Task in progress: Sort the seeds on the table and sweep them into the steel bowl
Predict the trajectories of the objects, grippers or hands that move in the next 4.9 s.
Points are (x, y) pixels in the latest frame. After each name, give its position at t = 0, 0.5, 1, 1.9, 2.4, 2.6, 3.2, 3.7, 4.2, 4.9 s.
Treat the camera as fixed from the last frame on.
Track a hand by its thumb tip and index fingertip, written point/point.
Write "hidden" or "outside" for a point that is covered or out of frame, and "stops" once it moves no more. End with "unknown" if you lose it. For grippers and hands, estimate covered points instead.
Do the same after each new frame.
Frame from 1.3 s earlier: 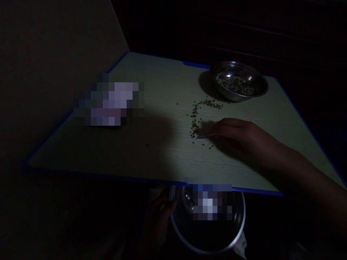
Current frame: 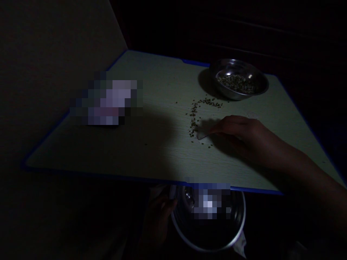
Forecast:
small pale flat scraper: (202, 135) (202, 140) (198, 135) (205, 126) (203, 127) (199, 133) (202, 126) (220, 109) (202, 124) (211, 114)
left hand: (176, 198)/(171, 206) (175, 198)/(174, 199) (175, 198)/(169, 207) (173, 197)/(171, 197) (174, 198)/(171, 198) (174, 197)/(172, 198) (175, 196)/(174, 193) (176, 197)/(174, 193) (175, 199)/(172, 199) (174, 199)/(171, 199)
right hand: (221, 138)/(206, 137) (220, 142)/(205, 140) (215, 139)/(200, 134) (218, 127)/(207, 121) (220, 127)/(207, 122) (215, 133)/(199, 126) (215, 125)/(204, 121) (234, 114)/(225, 105) (217, 125)/(205, 121) (221, 116)/(216, 111)

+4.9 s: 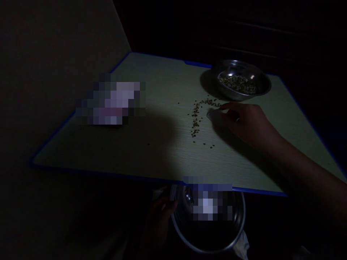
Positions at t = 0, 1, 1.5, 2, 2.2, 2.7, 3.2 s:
small pale flat scraper: (213, 114) (205, 124) (202, 125) (204, 122) (203, 122) (203, 123) (199, 128)
right hand: (222, 117)/(218, 112) (219, 131)/(208, 127) (214, 132)/(205, 127) (215, 132)/(206, 126) (214, 131)/(205, 126) (214, 132)/(203, 127) (217, 136)/(203, 131)

